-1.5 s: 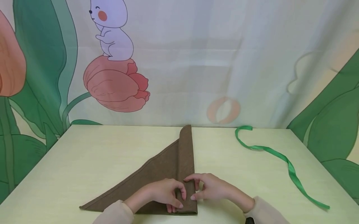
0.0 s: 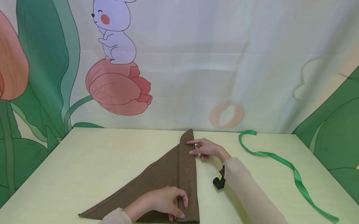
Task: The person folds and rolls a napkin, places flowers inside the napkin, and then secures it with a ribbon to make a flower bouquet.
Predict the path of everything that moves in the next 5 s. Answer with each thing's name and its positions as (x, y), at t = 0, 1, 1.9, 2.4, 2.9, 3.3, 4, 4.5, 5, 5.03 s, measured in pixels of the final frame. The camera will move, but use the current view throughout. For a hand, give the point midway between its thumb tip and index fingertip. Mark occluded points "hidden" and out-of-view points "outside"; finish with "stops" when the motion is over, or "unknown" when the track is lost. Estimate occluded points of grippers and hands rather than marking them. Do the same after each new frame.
brown cloth napkin: (179, 176) (179, 178) (179, 178) (176, 175) (170, 177) (165, 177) (165, 177) (180, 177) (194, 180) (194, 179)
left hand: (184, 205) (185, 204) (182, 203) (177, 197) (170, 191) (164, 189) (163, 197) (180, 197) (194, 201) (194, 201)
right hand: (188, 146) (189, 168) (188, 193) (178, 188) (174, 191) (173, 195) (169, 193) (185, 194) (200, 196) (200, 196)

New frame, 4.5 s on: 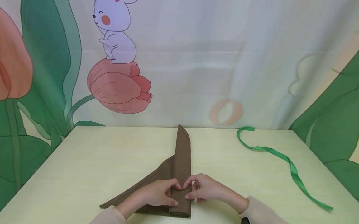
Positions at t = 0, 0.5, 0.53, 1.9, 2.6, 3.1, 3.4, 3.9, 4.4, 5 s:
brown cloth napkin: (179, 172) (194, 174) (194, 174) (192, 174) (192, 174) (192, 173) (190, 171) (183, 168) (175, 173) (173, 173)
left hand: (180, 191) (193, 194) (193, 194) (191, 196) (192, 195) (194, 194) (191, 190) (181, 186) (172, 188) (170, 192)
right hand: (185, 187) (199, 189) (199, 189) (192, 139) (195, 169) (196, 183) (191, 181) (180, 178) (178, 186) (176, 190)

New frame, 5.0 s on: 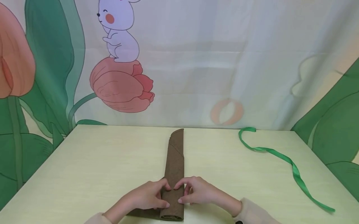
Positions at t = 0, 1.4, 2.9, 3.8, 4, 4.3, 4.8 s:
brown cloth napkin: (174, 172) (174, 172) (199, 168) (189, 164) (185, 163) (178, 166) (175, 167)
left hand: (171, 191) (170, 193) (201, 186) (186, 180) (181, 177) (174, 179) (173, 186)
right hand: (177, 189) (175, 147) (204, 177) (185, 172) (183, 174) (183, 180) (178, 184)

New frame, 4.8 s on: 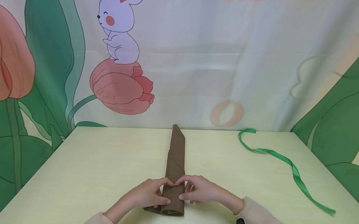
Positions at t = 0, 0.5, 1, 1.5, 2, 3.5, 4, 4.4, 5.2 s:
brown cloth napkin: (176, 169) (176, 169) (195, 176) (195, 178) (195, 178) (194, 177) (188, 176) (182, 175) (170, 180)
left hand: (173, 188) (175, 189) (194, 200) (194, 202) (193, 203) (193, 203) (189, 195) (182, 194) (168, 195)
right hand: (178, 186) (179, 187) (199, 194) (190, 163) (191, 143) (197, 190) (189, 186) (180, 186) (175, 194)

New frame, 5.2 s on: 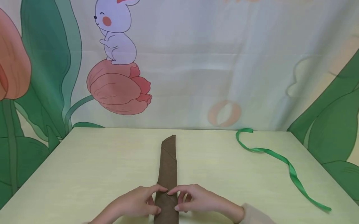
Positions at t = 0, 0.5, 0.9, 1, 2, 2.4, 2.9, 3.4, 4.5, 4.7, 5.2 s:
brown cloth napkin: (168, 180) (173, 179) (191, 180) (192, 180) (188, 180) (188, 179) (187, 179) (187, 178) (197, 177) stops
left hand: (166, 195) (175, 195) (187, 191) (187, 190) (185, 196) (187, 197) (186, 197) (187, 197) (194, 192) stops
right hand: (173, 194) (179, 195) (194, 197) (194, 197) (188, 180) (185, 165) (184, 154) (186, 144) (196, 158) stops

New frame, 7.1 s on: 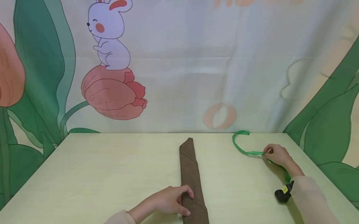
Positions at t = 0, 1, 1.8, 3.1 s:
green satin ribbon: (270, 159) (243, 136) (218, 144) (201, 152)
left hand: (191, 199) (191, 198) (199, 174) (150, 145)
right hand: (256, 150) (229, 135) (205, 144) (228, 152)

